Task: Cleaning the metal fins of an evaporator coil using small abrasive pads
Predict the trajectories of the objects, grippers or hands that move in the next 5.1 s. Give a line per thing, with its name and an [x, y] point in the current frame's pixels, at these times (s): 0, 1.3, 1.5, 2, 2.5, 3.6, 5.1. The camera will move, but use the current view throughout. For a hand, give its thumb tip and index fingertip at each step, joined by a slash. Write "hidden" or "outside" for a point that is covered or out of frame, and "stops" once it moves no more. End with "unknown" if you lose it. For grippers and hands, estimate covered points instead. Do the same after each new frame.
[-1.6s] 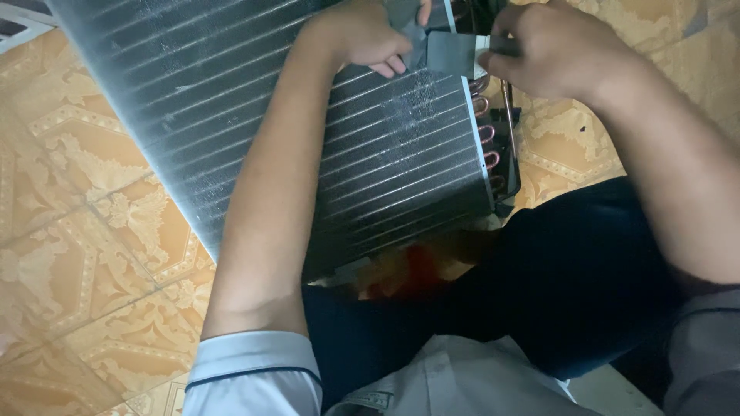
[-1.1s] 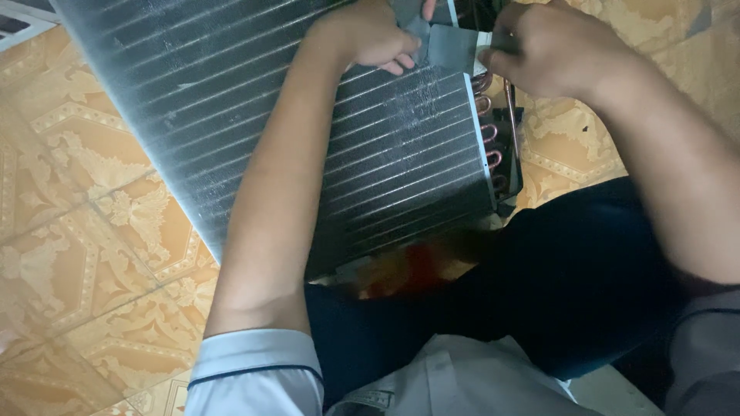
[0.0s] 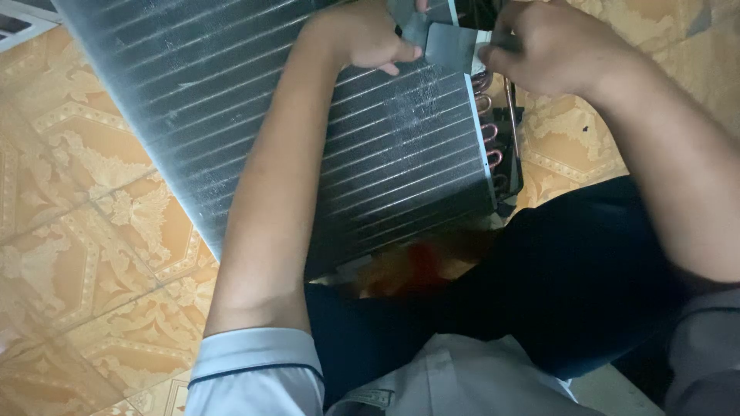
gray abrasive pad: [410, 16] [398, 5] [401, 5] [405, 17] outside outside [384, 15]
gray abrasive pad with white label: [467, 50] [460, 56] [461, 60] [464, 69] [479, 46] [482, 31] [479, 78]
left hand: [408, 55]/[419, 9] [402, 35]/[386, 27] [406, 33]/[386, 30] [414, 8]/[425, 19] outside [383, 23]/outside [365, 51]/[382, 37]
right hand: [493, 54]/[509, 44] [487, 61]/[502, 51] [488, 63]/[504, 49] [495, 70]/[504, 50] [505, 49]/[518, 35] [515, 42]/[522, 25] [520, 74]/[507, 62]

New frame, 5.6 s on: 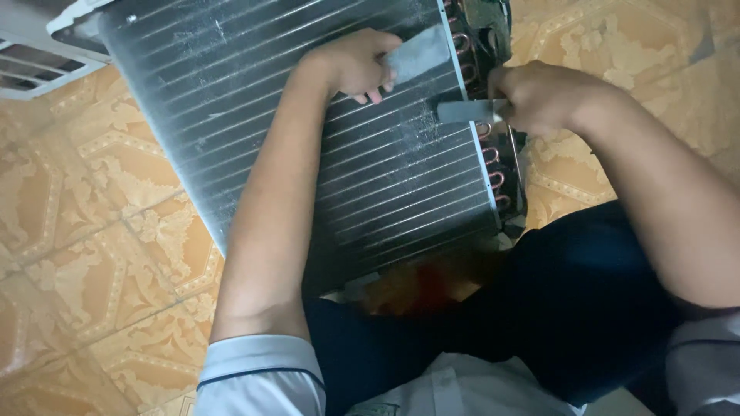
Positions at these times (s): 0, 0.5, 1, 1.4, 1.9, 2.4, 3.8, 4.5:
gray abrasive pad: [407, 61] [397, 102] [397, 122] [400, 128] [403, 134] [404, 137] [398, 133] [401, 139]
gray abrasive pad with white label: [478, 111] [475, 117] [471, 112] [471, 111] [473, 121] [471, 123] [465, 121] [464, 122]
left hand: [380, 73]/[402, 72] [409, 107]/[405, 100] [407, 118]/[399, 116] [411, 122]/[407, 116] [418, 125]/[410, 117] [409, 124]/[407, 134] [413, 121]/[408, 130] [409, 127]/[408, 134]
right hand: [507, 116]/[504, 112] [490, 118]/[483, 106] [488, 112]/[493, 105] [491, 119]/[496, 111] [477, 123]/[497, 144] [475, 129]/[482, 129] [474, 127]/[477, 123] [469, 129]/[475, 124]

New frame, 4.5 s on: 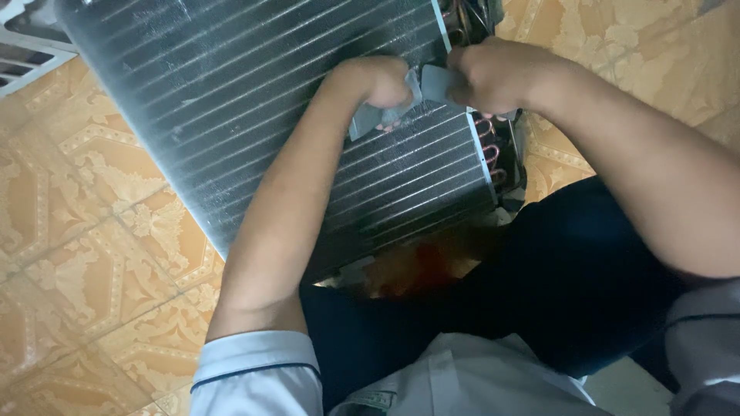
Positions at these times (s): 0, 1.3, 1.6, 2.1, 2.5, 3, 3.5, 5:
left hand: [394, 98]/[395, 107] [401, 94]/[399, 97] [397, 99]/[399, 103] [405, 98]/[403, 107] [403, 101]/[408, 100] [397, 102]/[405, 114] [403, 108]/[402, 122] [401, 112]/[401, 130]
right hand: [458, 96]/[465, 90] [470, 91]/[465, 88] [464, 92]/[469, 90] [466, 100]/[470, 97] [462, 103]/[474, 113] [463, 103]/[473, 104] [465, 107]/[467, 99] [467, 108]/[474, 105]

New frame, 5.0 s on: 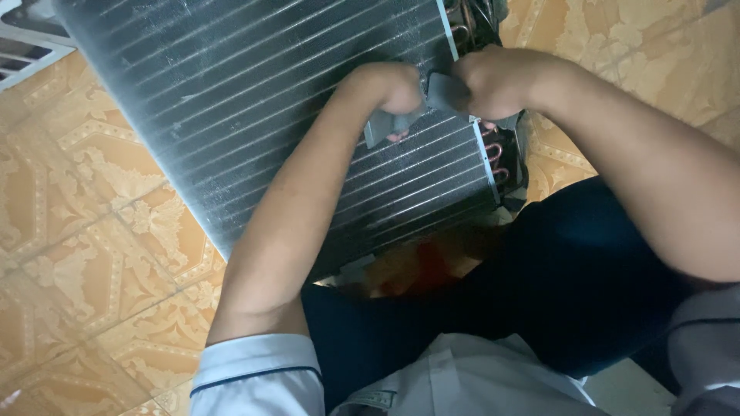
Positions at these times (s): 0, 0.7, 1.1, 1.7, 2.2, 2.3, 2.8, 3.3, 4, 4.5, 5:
gray abrasive pad: [395, 119] [399, 118] [401, 116] [393, 120] [392, 119] [393, 118] [391, 118] [392, 119] [401, 119] [406, 118] [395, 155]
gray abrasive pad with white label: [460, 99] [452, 95] [449, 92] [457, 97] [456, 97] [456, 98] [455, 97] [456, 99] [460, 99] [459, 92] [512, 83]
left hand: [402, 109]/[402, 127] [410, 98]/[411, 103] [412, 83]/[409, 96] [404, 107]/[408, 123] [407, 103]/[403, 126] [406, 100]/[405, 120] [407, 104]/[407, 120] [406, 103]/[406, 119] [418, 104]/[416, 123] [421, 100]/[422, 113] [400, 138]/[417, 143]
right hand: [469, 106]/[476, 103] [460, 104]/[481, 121] [467, 105]/[479, 117] [463, 105]/[465, 99] [469, 105]/[468, 100] [467, 107]/[472, 107] [466, 104]/[460, 96] [471, 103]/[464, 97] [475, 104]/[466, 92] [476, 102]/[479, 92] [512, 88]/[515, 75]

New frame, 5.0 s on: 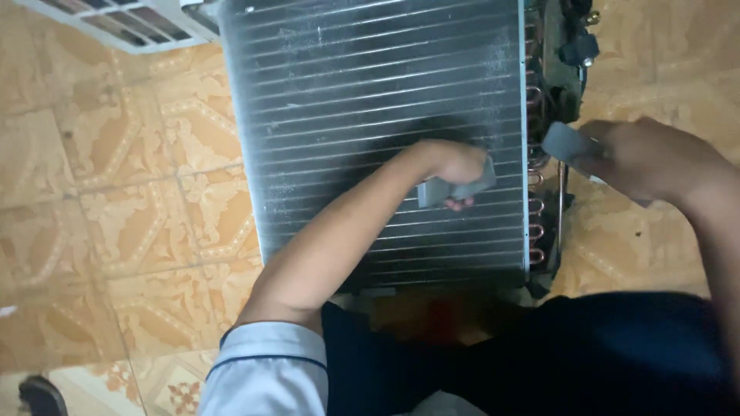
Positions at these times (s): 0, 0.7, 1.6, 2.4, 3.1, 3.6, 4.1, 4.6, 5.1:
gray abrasive pad: [458, 188] hidden [412, 168] [399, 186] [406, 182] [412, 175] [412, 174] [411, 174] [411, 168]
gray abrasive pad with white label: [587, 159] [569, 185] [503, 156] [494, 171] [489, 180] [481, 178] [476, 183] [468, 187] [473, 180]
left hand: [470, 175]/[480, 184] [397, 228]/[418, 167] [382, 193]/[402, 158] [369, 199]/[390, 182] [389, 194]/[398, 177] [404, 179]/[407, 171] [404, 177]/[407, 173] [399, 178]/[405, 180] [397, 180]/[405, 167]
right hand: [588, 164]/[591, 154] [571, 190]/[571, 179] [507, 159]/[504, 153] [467, 170]/[461, 167] [452, 172]/[457, 175] [448, 166]/[459, 171] [444, 167]/[456, 175] [439, 165]/[445, 163] [445, 163]/[452, 161]

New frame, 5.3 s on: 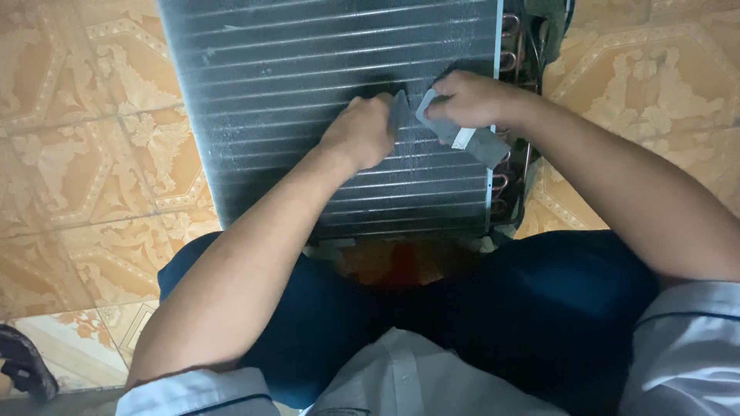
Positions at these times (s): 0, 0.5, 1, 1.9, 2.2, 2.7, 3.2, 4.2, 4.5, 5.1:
gray abrasive pad: [395, 117] [396, 116] [397, 117] [398, 117] [397, 116] [397, 116] [397, 115] [480, 255] [476, 299] [448, 381]
gray abrasive pad with white label: [462, 133] [460, 132] [458, 133] [463, 132] [464, 132] [470, 131] [475, 130] [495, 125] [498, 142] [492, 145]
left hand: [385, 132]/[390, 115] [384, 131]/[391, 120] [379, 132]/[387, 123] [387, 130]/[391, 117] [386, 133]/[390, 122] [382, 134]/[390, 124] [385, 134]/[394, 114] [476, 292]/[543, 258] [486, 332]/[575, 302] [477, 404]/[512, 385]
right hand: [434, 113]/[433, 117] [430, 108]/[431, 109] [432, 115]/[434, 118] [434, 115]/[429, 118] [437, 114]/[437, 119] [442, 115]/[442, 116] [447, 111]/[450, 114] [448, 112]/[460, 123] [452, 129]/[459, 141] [451, 133]/[452, 136]

